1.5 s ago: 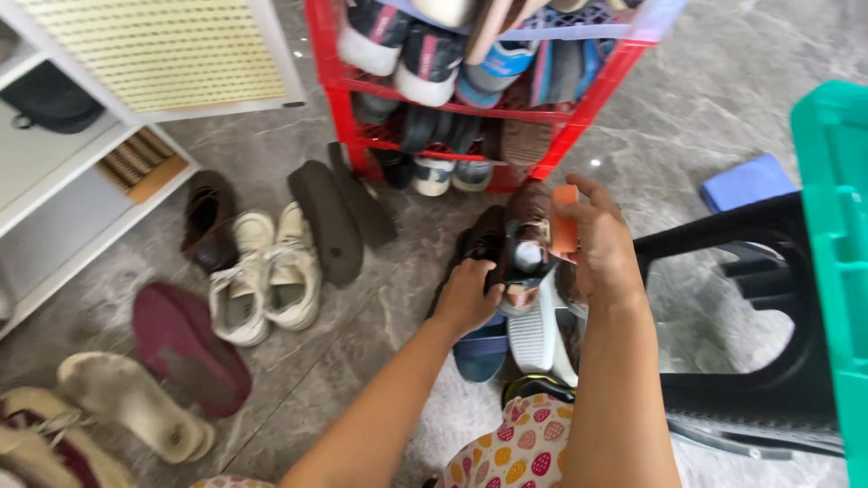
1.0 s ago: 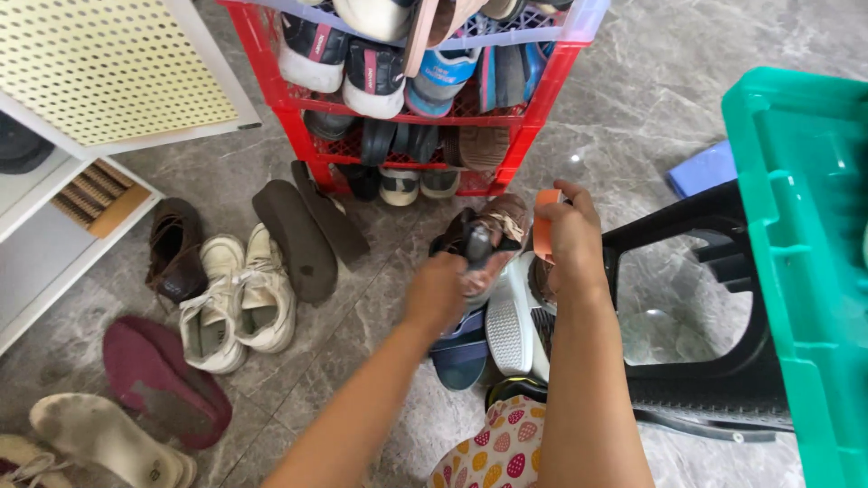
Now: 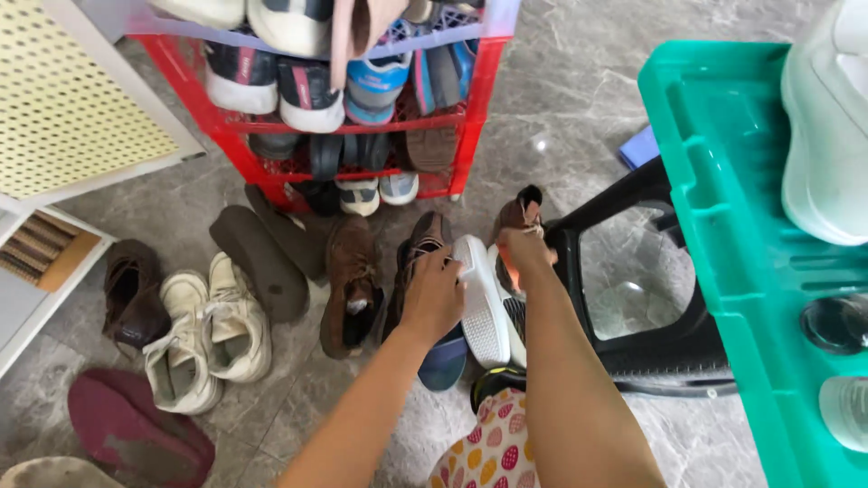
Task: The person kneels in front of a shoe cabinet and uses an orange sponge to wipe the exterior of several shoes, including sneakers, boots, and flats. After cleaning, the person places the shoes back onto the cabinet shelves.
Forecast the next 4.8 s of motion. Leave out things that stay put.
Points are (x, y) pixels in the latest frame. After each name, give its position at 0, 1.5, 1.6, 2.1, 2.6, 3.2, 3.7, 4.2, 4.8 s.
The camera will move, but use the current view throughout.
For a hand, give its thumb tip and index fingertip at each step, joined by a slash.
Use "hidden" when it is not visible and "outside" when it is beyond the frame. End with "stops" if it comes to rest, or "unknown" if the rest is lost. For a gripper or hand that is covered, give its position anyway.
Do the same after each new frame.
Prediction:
orange sponge: (507, 260) hidden (425, 182) (200, 261) (28, 370) outside outside hidden hidden
brown leather lace-up shoe: (518, 228) (439, 265) (385, 271) (87, 326) outside outside (201, 470) hidden hidden
left hand: (461, 283)/(460, 266) (400, 260)/(394, 249) (336, 262)/(334, 251) outside outside outside outside unknown
right hand: (505, 238)/(508, 231) (469, 169)/(465, 161) (406, 185)/(415, 167) (184, 307)/(180, 268) (43, 431)/outside outside outside/(232, 484) unknown

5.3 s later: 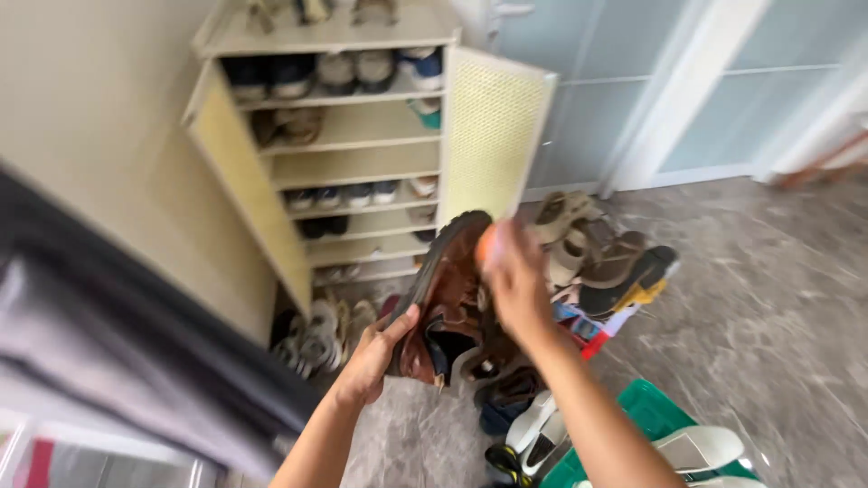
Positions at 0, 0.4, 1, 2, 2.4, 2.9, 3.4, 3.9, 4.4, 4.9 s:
orange sponge: (488, 247) (375, 265) (378, 249) (327, 266) (339, 212) (307, 218) (349, 307) hidden hidden hidden
brown leather lace-up shoe: (445, 298) (360, 313) (318, 283) (328, 256) (301, 263) (289, 259) (268, 253) (333, 209) (352, 139) (343, 136)
left hand: (412, 308)/(426, 314) (328, 325)/(353, 336) (288, 294)/(329, 302) (293, 264)/(326, 264) (275, 269)/(302, 261) (269, 277)/(279, 271) (262, 265)/(259, 263) (333, 227)/(341, 221) (345, 147)/(359, 154) (307, 145)/(320, 144)
right hand: (489, 258)/(501, 220) (375, 275)/(379, 249) (352, 301)/(361, 263) (313, 294)/(309, 277) (334, 234)/(339, 192) (307, 244)/(317, 205) (310, 331)/(335, 312) (370, 263)/(376, 271) (386, 188)/(385, 195) (357, 151)/(354, 163)

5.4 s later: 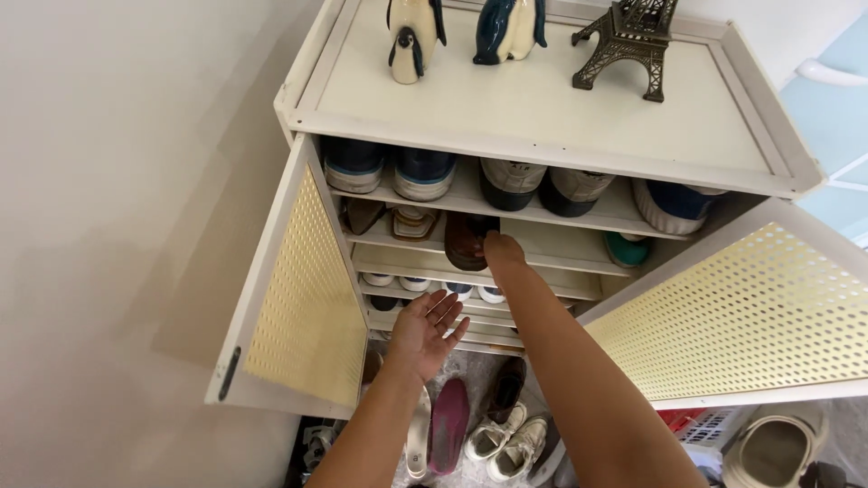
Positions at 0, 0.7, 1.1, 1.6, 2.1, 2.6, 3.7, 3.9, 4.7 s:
orange sponge: hidden (585, 374) outside outside outside outside hidden hidden hidden
brown leather lace-up shoe: outside outside outside outside outside outside (750, 466) (747, 458) (731, 454)
brown leather lace-up shoe: (468, 240) (477, 261) stops
left hand: (428, 296)/(441, 295) (513, 369)/(522, 365) outside outside outside outside outside outside outside
right hand: (494, 238)/(480, 249) (583, 353)/(568, 345) outside outside outside outside outside/(704, 486) outside/(707, 481) outside/(692, 484)

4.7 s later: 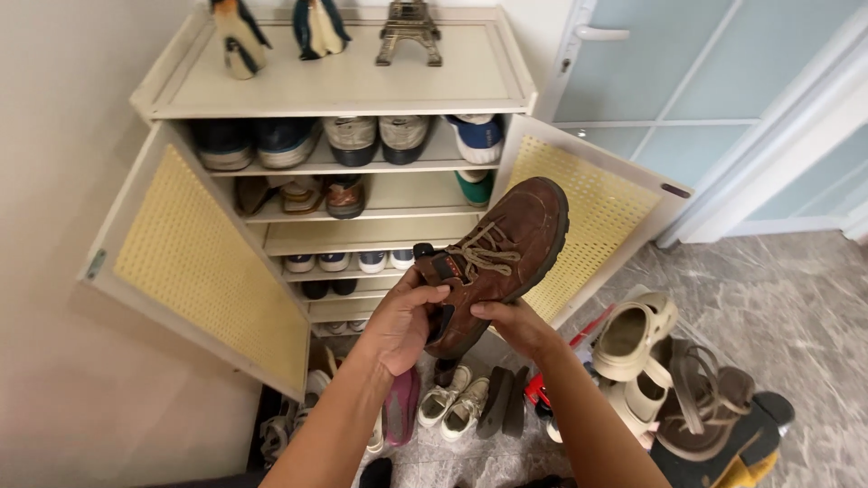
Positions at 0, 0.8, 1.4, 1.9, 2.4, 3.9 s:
orange sponge: hidden hidden (398, 272) (369, 259) hidden (374, 275)
brown leather lace-up shoe: (494, 263) (414, 267) (354, 269) (319, 251) (323, 248) (308, 253)
left hand: (443, 288)/(443, 265) (335, 287)/(339, 294) (308, 288)/(331, 284) (303, 283)/(293, 271) (255, 270)/(292, 263) (302, 253)/(320, 267)
right hand: (477, 310)/(466, 284) (418, 314)/(408, 304) (372, 293)/(378, 269) (342, 309)/(347, 265) (361, 257)/(353, 257) (346, 280)/(355, 279)

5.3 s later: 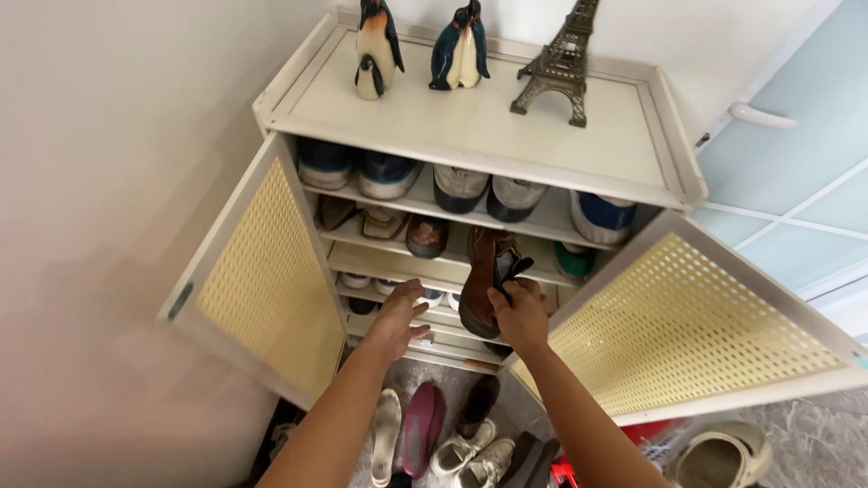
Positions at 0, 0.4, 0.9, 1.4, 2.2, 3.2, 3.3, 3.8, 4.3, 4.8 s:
orange sponge: hidden hidden hidden (487, 249) (515, 325) outside outside outside outside outside
brown leather lace-up shoe: (490, 278) (464, 244) (459, 239) (461, 240) (492, 249) stops
brown leather lace-up shoe: (426, 236) (423, 224) (421, 223) (424, 226) (444, 240) stops
white and purple sneaker: hidden hidden hidden hidden hidden (292, 440) (292, 440) (292, 440) (296, 432) outside
white and purple sneaker: hidden hidden hidden hidden hidden (336, 428) (336, 428) (336, 428) (340, 421) outside
left hand: (417, 292)/(417, 282) (418, 258)/(412, 242) (423, 254)/(417, 234) (422, 255)/(420, 235) (435, 289)/(436, 273) outside outside (283, 487)/(281, 476) (288, 476)/(282, 458) outside
right hand: (492, 291)/(502, 288) (469, 246)/(479, 244) (458, 253)/(488, 258) (467, 254)/(484, 252) (500, 323)/(505, 305) outside outside outside/(324, 481) outside/(323, 469) outside

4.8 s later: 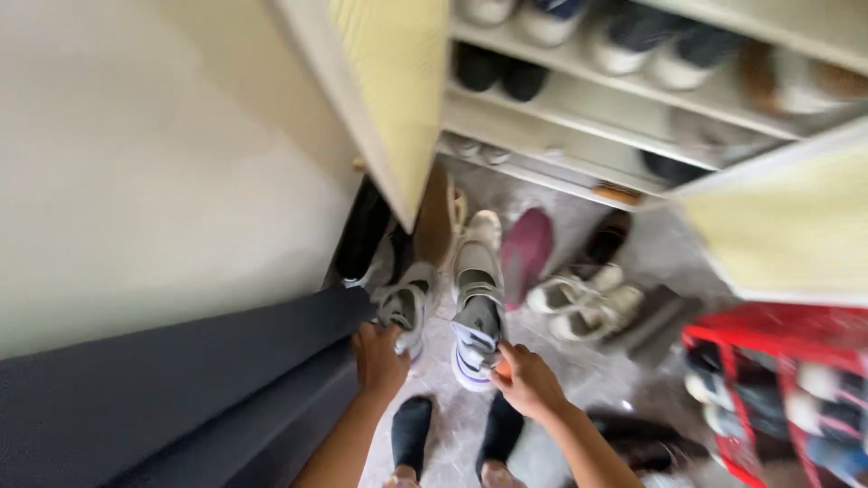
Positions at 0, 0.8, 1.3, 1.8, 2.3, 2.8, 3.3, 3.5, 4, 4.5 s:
orange sponge: (499, 366) outside hidden hidden hidden hidden hidden hidden hidden hidden
white and purple sneaker: (406, 310) (859, 466) (833, 354) (822, 257) (713, 258) outside outside outside (637, 180) (733, 126)
white and purple sneaker: (476, 319) (799, 267) (747, 179) (702, 73) (666, 35) (684, 85) (636, 129) (658, 143) (655, 226) (668, 257)
right hand: (493, 371)/(498, 338) outside unknown

